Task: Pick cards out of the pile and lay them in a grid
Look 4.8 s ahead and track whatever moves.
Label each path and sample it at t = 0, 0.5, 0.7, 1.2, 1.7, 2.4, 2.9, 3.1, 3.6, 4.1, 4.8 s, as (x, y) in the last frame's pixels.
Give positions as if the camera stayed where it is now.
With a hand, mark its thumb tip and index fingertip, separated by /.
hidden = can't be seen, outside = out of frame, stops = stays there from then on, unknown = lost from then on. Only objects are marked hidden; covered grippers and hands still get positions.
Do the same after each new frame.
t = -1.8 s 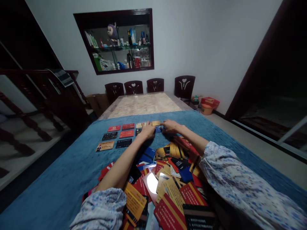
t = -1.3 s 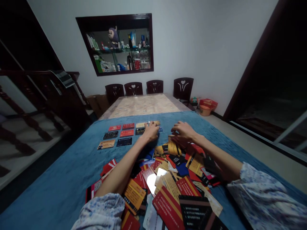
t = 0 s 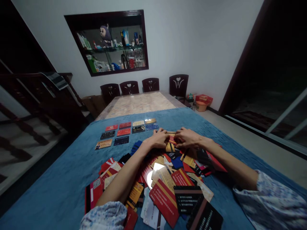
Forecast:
red card with white text: (172, 139) (171, 139) (171, 139) (172, 136) (171, 134) (172, 133) (173, 135) (172, 135) (170, 132) (170, 132) (154, 136)
left hand: (166, 143)/(167, 143) (166, 143)/(167, 144) (167, 143)/(167, 144) (163, 139)/(165, 142) (160, 137)/(166, 139) (163, 133)/(170, 130) (164, 135)/(170, 130) (165, 135)/(170, 130) (163, 132)/(168, 127) (162, 136)/(166, 128) (145, 142)/(151, 135)
right hand: (176, 147)/(177, 143) (177, 146)/(176, 143) (177, 145)/(178, 144) (180, 138)/(178, 140) (181, 134)/(177, 136) (180, 131)/(174, 128) (178, 132)/(175, 130) (178, 132)/(175, 130) (174, 136)/(174, 128) (176, 136)/(173, 127) (159, 142)/(159, 136)

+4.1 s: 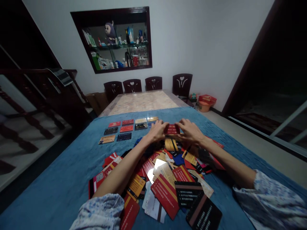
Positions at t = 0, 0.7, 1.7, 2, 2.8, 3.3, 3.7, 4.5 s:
red card with white text: (172, 130) (155, 134) (131, 132) (127, 128) (121, 121) (125, 121) (126, 122) (127, 123)
left hand: (164, 134)/(169, 126) (147, 139)/(153, 132) (125, 138)/(131, 129) (122, 133)/(128, 126) (115, 126)/(121, 120) (121, 125)/(125, 121) (123, 126)/(126, 124) (122, 128)/(126, 126)
right hand: (177, 134)/(175, 126) (161, 139)/(161, 133) (139, 136)/(140, 131) (136, 133)/(137, 128) (128, 123)/(128, 121) (131, 123)/(132, 121) (132, 125)/(133, 122) (134, 124)/(134, 123)

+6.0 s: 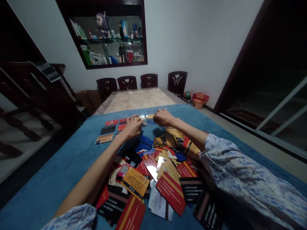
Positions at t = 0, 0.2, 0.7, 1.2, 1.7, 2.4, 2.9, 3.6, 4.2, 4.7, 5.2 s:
orange-gold picture card: (162, 141) (162, 141) (162, 141) (174, 141) (174, 141) (171, 138) (169, 133) (169, 134) (167, 132) (164, 130) (158, 122)
left hand: (139, 129)/(144, 124) (145, 132)/(151, 127) (161, 144)/(168, 141) (160, 146)/(165, 146) (166, 147)/(163, 147) (160, 141)/(161, 143) (157, 136)/(163, 133) (157, 138)/(162, 132) (159, 138)/(162, 129) (158, 138)/(159, 130) (151, 129)/(153, 124)
right hand: (156, 121)/(156, 123) (162, 124)/(162, 127) (171, 134)/(169, 135) (172, 137)/(169, 138) (174, 141)/(169, 139) (169, 135)/(168, 138) (170, 130)/(167, 131) (173, 138)/(165, 129) (172, 137)/(164, 127) (169, 135)/(164, 127) (164, 128)/(162, 123)

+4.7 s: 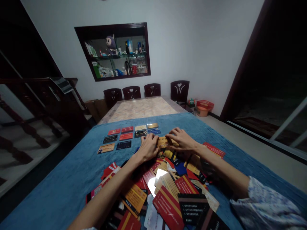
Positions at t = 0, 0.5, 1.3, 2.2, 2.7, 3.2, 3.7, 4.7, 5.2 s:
orange-gold picture card: (163, 142) (157, 133) (153, 123) stops
left hand: (158, 148)/(159, 140) (151, 139)/(153, 134) (149, 128)/(149, 126) (148, 129)/(149, 129) (148, 129)/(150, 129) (148, 129)/(150, 126) (149, 131)/(152, 128) (177, 160)/(170, 157) (172, 157)/(168, 157)
right hand: (170, 146)/(165, 137) (165, 138)/(163, 133) (159, 126)/(157, 124) (158, 128)/(157, 127) (158, 128)/(157, 127) (159, 127)/(157, 125) (163, 126)/(161, 126) (180, 149)/(170, 148) (181, 151)/(168, 149)

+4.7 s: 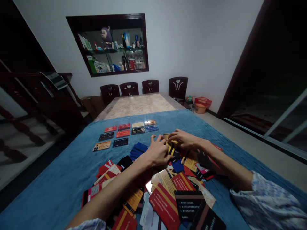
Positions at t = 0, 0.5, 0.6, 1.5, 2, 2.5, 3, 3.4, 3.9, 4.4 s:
yellow card with black stripe: (171, 149) (169, 148) (169, 148) (167, 147) (162, 143) (163, 140) (162, 141) (161, 139) (157, 138) (156, 138)
left hand: (173, 157)/(167, 154) (169, 155)/(165, 154) (168, 155)/(165, 154) (163, 154)/(160, 155) (155, 144)/(158, 147) (152, 140)/(157, 140) (153, 141)/(158, 140) (151, 138)/(155, 138) (148, 140)/(153, 136) (149, 142)/(152, 136)
right hand: (177, 146)/(168, 145) (178, 148)/(165, 146) (178, 148)/(165, 146) (172, 148)/(166, 147) (168, 140)/(166, 142) (169, 136)/(166, 136) (170, 138)/(165, 135) (168, 137)/(164, 135) (165, 138)/(160, 134) (164, 140)/(158, 133)

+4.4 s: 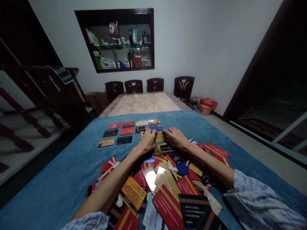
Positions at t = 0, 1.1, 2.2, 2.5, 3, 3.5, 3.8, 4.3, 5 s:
yellow card with black stripe: (160, 137) (159, 132) (155, 119) stops
left hand: (153, 141)/(156, 135) (153, 137)/(154, 132) (150, 123)/(151, 121) (150, 124)/(150, 123) (149, 125)/(150, 124) (149, 125)/(150, 124) (149, 125)/(150, 125) (149, 123)/(150, 121) (153, 135)/(156, 133)
right hand: (168, 140)/(163, 133) (165, 137)/(163, 132) (160, 123)/(158, 120) (160, 123)/(158, 121) (161, 125)/(158, 123) (160, 125)/(158, 124) (160, 124)/(158, 124) (162, 121)/(157, 117) (168, 128)/(165, 129)

